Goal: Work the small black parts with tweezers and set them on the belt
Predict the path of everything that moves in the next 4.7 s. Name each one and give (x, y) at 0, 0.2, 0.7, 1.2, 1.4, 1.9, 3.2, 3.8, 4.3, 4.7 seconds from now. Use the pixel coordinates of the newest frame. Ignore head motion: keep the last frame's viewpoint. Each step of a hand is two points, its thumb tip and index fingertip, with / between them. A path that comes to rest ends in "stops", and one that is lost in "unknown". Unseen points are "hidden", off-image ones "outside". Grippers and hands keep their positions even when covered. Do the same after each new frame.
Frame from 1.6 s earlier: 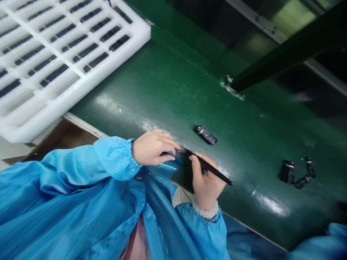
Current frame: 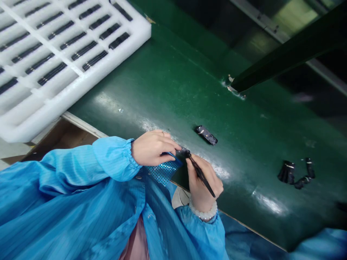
black tweezers: (202, 176) (201, 176) (205, 175) (199, 165) (193, 159) (189, 155) (291, 176) hidden hidden (208, 158)
blue dotted film sheet: (164, 171) (164, 171) (164, 171) (166, 169) (168, 168) (169, 173) (168, 160) hidden hidden (184, 155)
small black part: (183, 152) (183, 152) (183, 152) (183, 151) (184, 152) (182, 142) hidden hidden hidden hidden
stack of small black parts: hidden hidden hidden hidden hidden hidden hidden hidden (15, 93) (70, 91)
left hand: (176, 157)/(173, 157) (176, 157)/(173, 157) (176, 157)/(173, 156) (177, 157)/(174, 156) (177, 158)/(176, 156) (176, 164)/(176, 162) (173, 149)/(173, 147) (39, 93)/(54, 95) (29, 93)/(24, 94) (67, 99)/(74, 83)
right hand: (188, 162)/(189, 157) (188, 162)/(189, 157) (190, 163)/(192, 159) (192, 159)/(194, 150) (185, 155)/(184, 148) (183, 149)/(186, 140) (258, 156)/(270, 148) unknown

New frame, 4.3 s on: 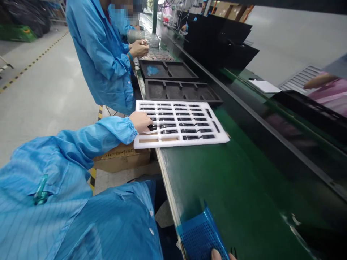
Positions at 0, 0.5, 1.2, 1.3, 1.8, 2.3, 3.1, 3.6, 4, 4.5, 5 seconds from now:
blue dotted film sheet: hidden outside outside outside outside outside (200, 257) (200, 258) (202, 259) outside outside
stack of small black parts: (151, 126) (182, 149) (221, 235) (221, 236) (229, 241) stops
left hand: (156, 130)/(151, 127) (178, 151)/(185, 146) (212, 225)/(218, 223) (211, 225)/(224, 222) outside (212, 255)/(212, 253) (214, 253)/(211, 256) (214, 253)/(210, 255) (215, 254)/(209, 254) (216, 252)/(208, 249) (218, 253)/(207, 248)

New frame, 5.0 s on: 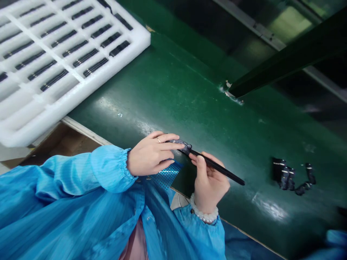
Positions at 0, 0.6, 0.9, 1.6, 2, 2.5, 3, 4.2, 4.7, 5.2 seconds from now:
black tweezers: (216, 166) (210, 171) (210, 173) (209, 172) (208, 173) (206, 174) (205, 175) (203, 175) (204, 173) (206, 172)
left hand: (176, 159)/(171, 160) (176, 159)/(170, 161) (175, 158)/(170, 160) (174, 158)/(170, 160) (174, 156)/(170, 159) (175, 156)/(171, 158) (175, 156)/(171, 158) (175, 156)/(177, 154) stops
right hand: (197, 157)/(201, 154) (193, 159)/(195, 156) (193, 161)/(195, 157) (192, 161)/(194, 157) stops

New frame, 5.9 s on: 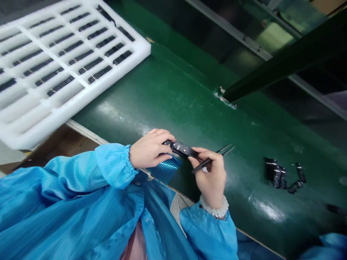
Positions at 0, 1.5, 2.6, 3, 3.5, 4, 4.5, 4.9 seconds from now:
black tweezers: (212, 159) (203, 173) (212, 162) (211, 162) (205, 174) (206, 172) (204, 174) (190, 159)
blue dotted film sheet: (165, 168) (164, 176) (165, 177) (165, 177) (165, 177) (166, 177) (166, 177) (164, 170)
small black part: (185, 149) (198, 143) stops
left hand: (173, 155)/(170, 156) (172, 161)/(169, 164) (172, 161)/(169, 162) (172, 161)/(169, 162) (172, 161)/(169, 163) (173, 161)/(170, 162) (171, 160)/(170, 161) (171, 157)/(169, 157)
right hand: (192, 158)/(199, 157) (183, 169)/(185, 163) (196, 156)/(197, 154) (195, 156)/(196, 154) (189, 163)/(192, 160) (190, 162)/(193, 158) (189, 165)/(191, 161) (180, 156)/(181, 149)

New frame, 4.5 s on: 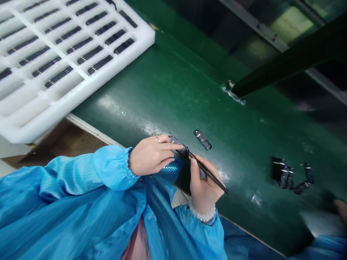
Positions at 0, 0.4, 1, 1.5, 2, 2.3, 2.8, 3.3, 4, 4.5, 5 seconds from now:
black tweezers: (208, 172) (194, 157) (233, 158) (207, 174) (207, 171) (214, 170) (216, 160) (215, 159) (207, 170) stops
blue dotted film sheet: (169, 174) (166, 167) (173, 172) (169, 172) (168, 173) stops
small black part: hidden (180, 147) (203, 141) stops
right hand: (192, 162)/(195, 158) (183, 153)/(185, 146) (221, 153)/(232, 145) (188, 169)/(190, 162) (188, 167)/(189, 161) (195, 163)/(195, 160) (201, 152)/(200, 152) (200, 152)/(199, 151) (190, 160)/(192, 156) stops

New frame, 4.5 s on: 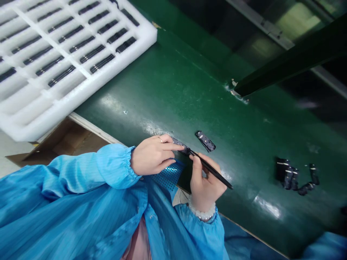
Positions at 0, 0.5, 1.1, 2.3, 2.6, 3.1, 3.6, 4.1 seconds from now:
black tweezers: (211, 169) (209, 170) (198, 159) (205, 168) (205, 169) (221, 161) (218, 157) (218, 156)
blue dotted film sheet: (170, 175) (170, 175) (167, 165) (165, 173) (165, 173) (168, 176) stops
small black part: hidden hidden (180, 145) (205, 140) stops
left hand: (177, 159)/(173, 159) (177, 158)/(173, 160) (174, 153)/(171, 151) (175, 158)/(173, 160) (174, 157)/(171, 160) stops
right hand: (195, 159)/(195, 154) (193, 160)/(195, 156) (187, 155)/(186, 154) (184, 164)/(185, 157) (184, 165)/(185, 158) (203, 153)/(202, 152) (200, 149)/(199, 148) (199, 149)/(198, 148)

